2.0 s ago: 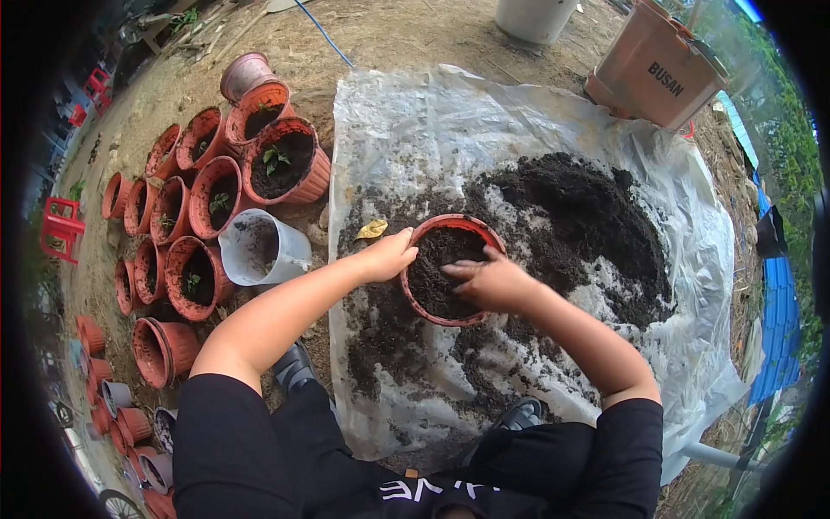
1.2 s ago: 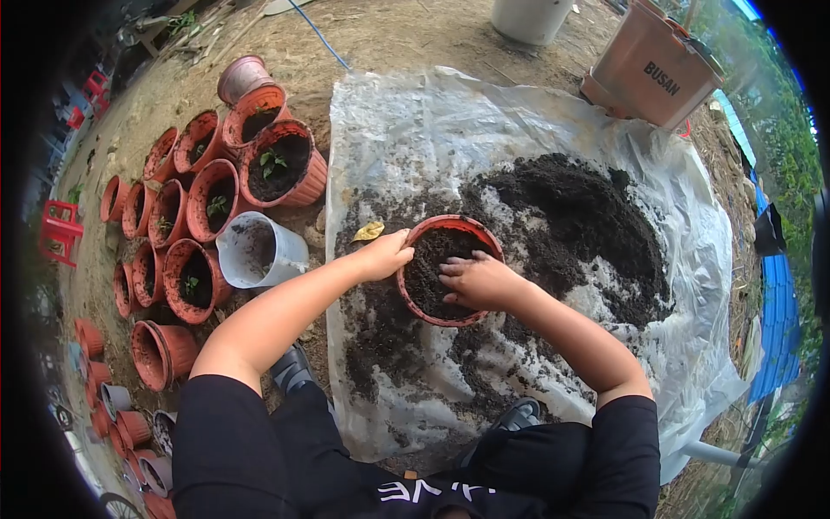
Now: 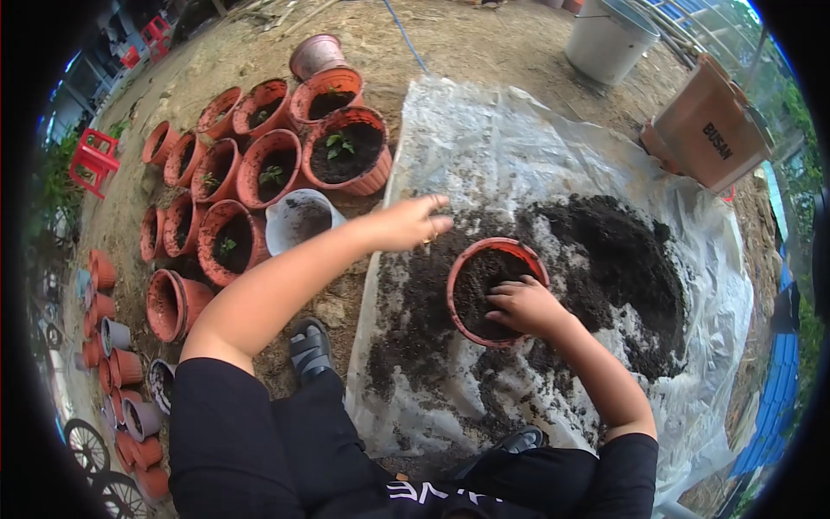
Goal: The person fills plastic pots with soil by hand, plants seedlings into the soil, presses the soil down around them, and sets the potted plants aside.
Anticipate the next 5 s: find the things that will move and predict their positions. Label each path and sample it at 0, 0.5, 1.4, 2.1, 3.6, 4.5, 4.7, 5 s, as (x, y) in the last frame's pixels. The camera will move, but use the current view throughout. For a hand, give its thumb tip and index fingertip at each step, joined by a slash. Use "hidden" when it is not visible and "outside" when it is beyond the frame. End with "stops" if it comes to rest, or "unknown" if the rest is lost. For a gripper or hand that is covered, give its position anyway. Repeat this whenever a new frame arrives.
green seedling: hidden (306, 253) (317, 246) (299, 240) (481, 282) (488, 267) (500, 276) (510, 280)
left hand: (450, 224)/(444, 202) (304, 224)/(306, 212) (316, 238)/(317, 232) (289, 223)/(293, 222) (495, 307)/(518, 250) (483, 273)/(484, 265) (492, 275)/(498, 266) (503, 276)/(504, 274)
right hand: (491, 315)/(496, 300) (496, 308)/(490, 284) (494, 307)/(488, 276) (499, 298)/(498, 266) (490, 289)/(489, 274) (502, 295)/(500, 281) (532, 285)/(534, 270) (543, 305)/(541, 293)

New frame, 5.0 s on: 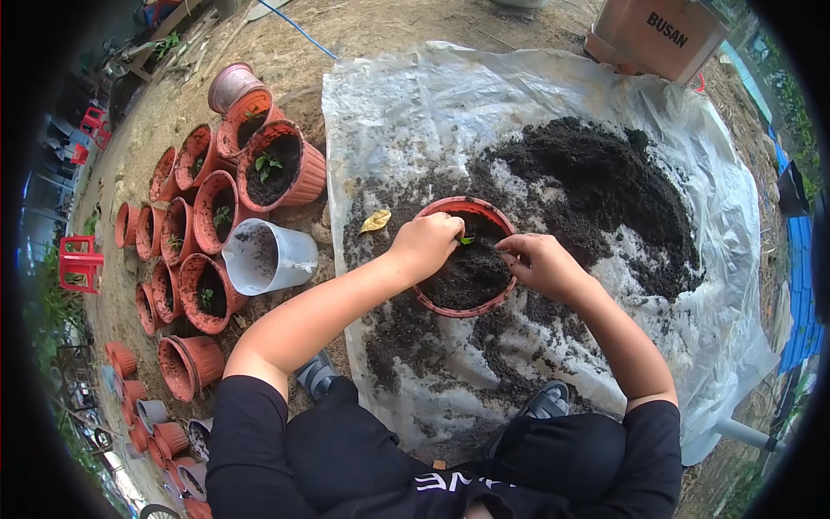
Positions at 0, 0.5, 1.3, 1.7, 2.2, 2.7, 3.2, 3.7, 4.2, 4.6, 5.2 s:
orange plastic pot: (464, 257) (464, 257) (464, 257) (464, 257) (464, 257) (445, 252) (153, 379) (141, 404) (171, 397) (161, 406) (161, 406)
green seedling: (466, 241) (467, 241) (453, 241) (454, 243) (449, 238) (427, 238) (144, 382) (142, 413) (175, 405) (168, 410) (168, 410)
left hand: (454, 240)/(456, 237) (456, 242)/(457, 236) (451, 235)/(448, 222) (448, 230)/(445, 217) (413, 255)/(396, 220) (401, 278)/(407, 262) (169, 418)/(169, 400) (153, 413)/(152, 408) (181, 397)/(185, 392) (176, 392)/(181, 400) (160, 394)/(162, 396)
right hand: (507, 259)/(501, 245) (500, 283)/(496, 275) (467, 294)/(444, 277) (485, 293)/(465, 276) (521, 246)/(523, 215) (501, 241)/(499, 227) (257, 318)/(224, 286) (252, 298)/(241, 272) (257, 254)/(248, 236) (288, 241)/(281, 235) (361, 191)/(363, 187)

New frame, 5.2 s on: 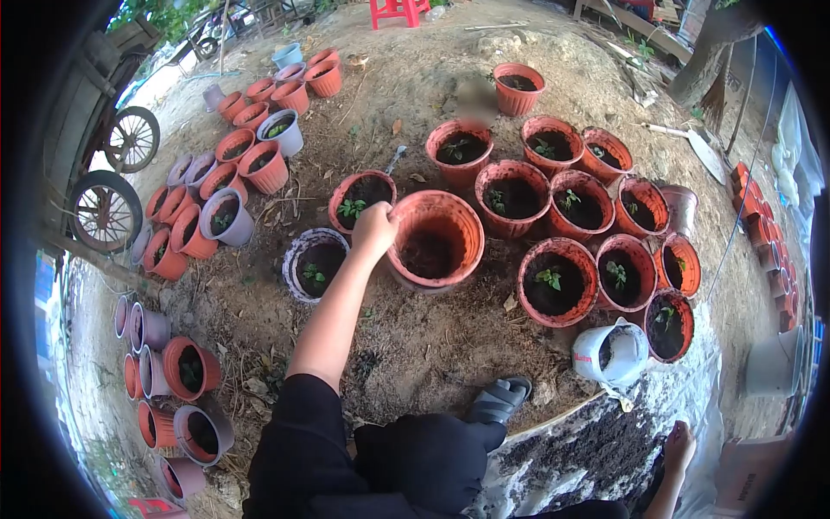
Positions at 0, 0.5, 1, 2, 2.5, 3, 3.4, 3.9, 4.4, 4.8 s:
orange plastic pot: (434, 239) (546, 217) (673, 439) (649, 442) stops
left hand: (397, 215)/(391, 216) (490, 166)/(488, 164) (692, 406)/(693, 401) (684, 473)/(692, 457) (669, 485)/(664, 477) (665, 496)/(656, 492) (692, 465)/(692, 454) (692, 446)/(690, 443) (666, 477)/(678, 459) (649, 504)/(651, 494)
right hand: (676, 429)/(677, 427) (682, 445)/(686, 441) outside outside outside outside/(646, 514) (685, 495)/(687, 482) (690, 476)/(691, 468) outside outside

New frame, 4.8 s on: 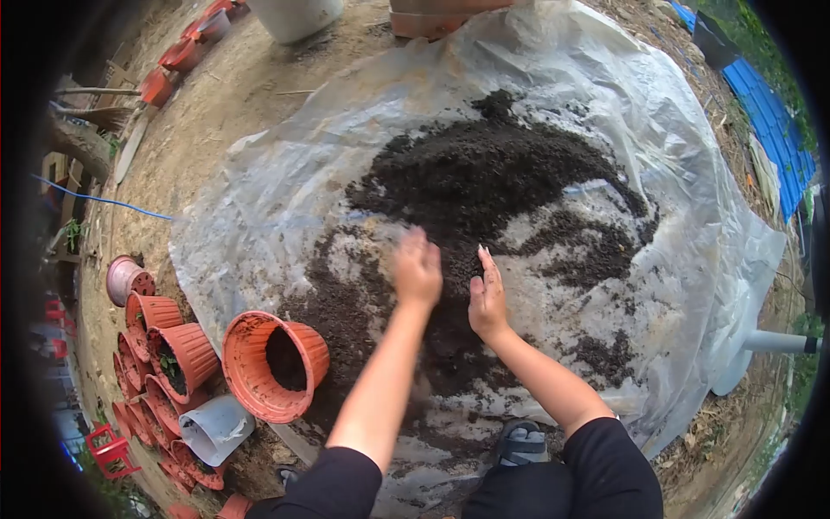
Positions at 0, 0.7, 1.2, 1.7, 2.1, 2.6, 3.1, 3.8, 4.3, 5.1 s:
left hand: (434, 246)/(422, 231) (271, 348)/(298, 312) (220, 364)/(234, 358) (409, 282)/(396, 268) (445, 217)/(422, 203) (409, 243)/(424, 236) (211, 383)/(214, 358) (357, 368)/(352, 349) (454, 337)/(439, 310) (234, 369)/(248, 349)
right hand: (468, 279)/(480, 252) (373, 294)/(326, 295) (267, 306)/(260, 307) (611, 212)/(599, 204) (529, 204)/(538, 193) (478, 226)/(456, 227) (237, 340)/(235, 324) (407, 292)/(401, 273) (460, 333)/(461, 306) (241, 346)/(254, 338)

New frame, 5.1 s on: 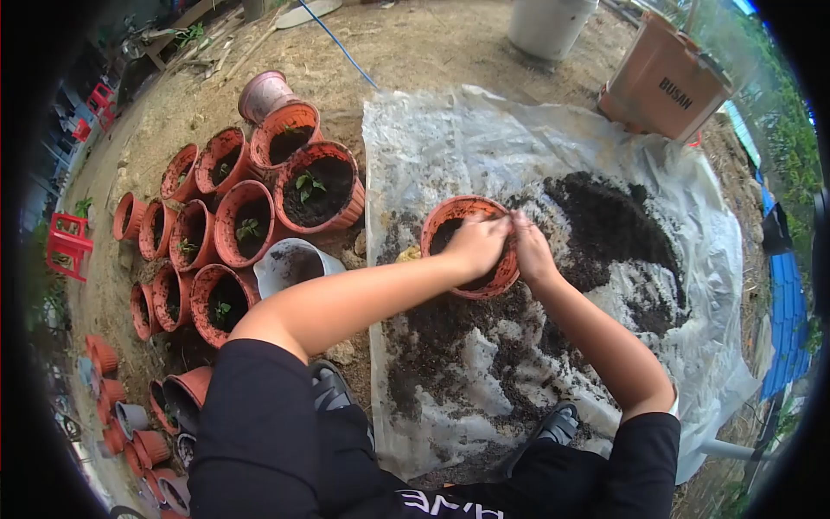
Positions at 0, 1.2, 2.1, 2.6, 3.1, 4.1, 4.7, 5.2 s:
orange plastic pot: (469, 247) (427, 290) (426, 291) (421, 293) (417, 294) (423, 302) stops
left hand: (507, 222)/(500, 220) (383, 282)/(386, 241) (393, 276)/(385, 242) (384, 277)/(375, 242) (386, 272)/(376, 244) (420, 237)/(417, 215) (365, 196)/(406, 198) (394, 171)/(398, 176)
right hand: (518, 212)/(502, 217) (424, 326)/(412, 301) (431, 326)/(428, 309) (430, 322)/(421, 294) (428, 327)/(421, 301) (436, 208)/(403, 219) (414, 187)/(417, 187) (476, 188)/(459, 187)

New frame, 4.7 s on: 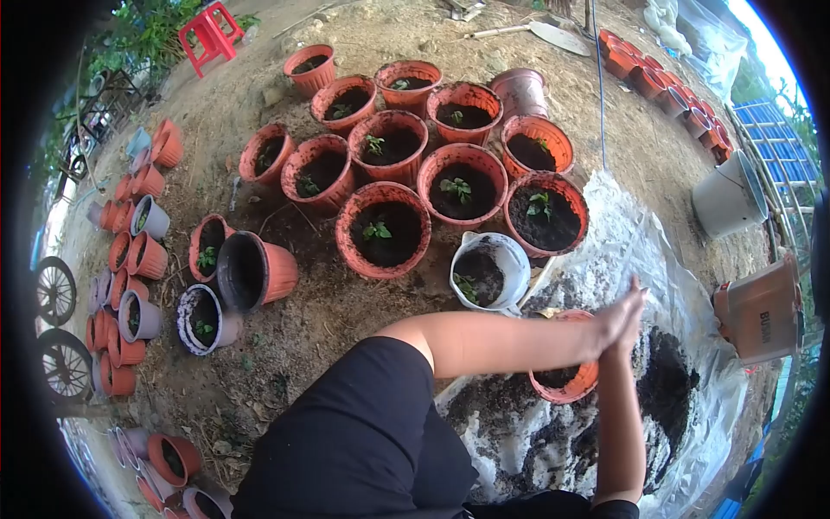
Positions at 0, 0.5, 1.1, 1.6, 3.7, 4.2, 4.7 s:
left hand: (640, 288)/(633, 297) (626, 266)/(612, 264) (655, 298)/(637, 292) (675, 280)/(670, 281) unknown
right hand: (645, 296)/(627, 287) (655, 317)/(639, 304) (671, 309)/(654, 301) (643, 326)/(631, 315) unknown

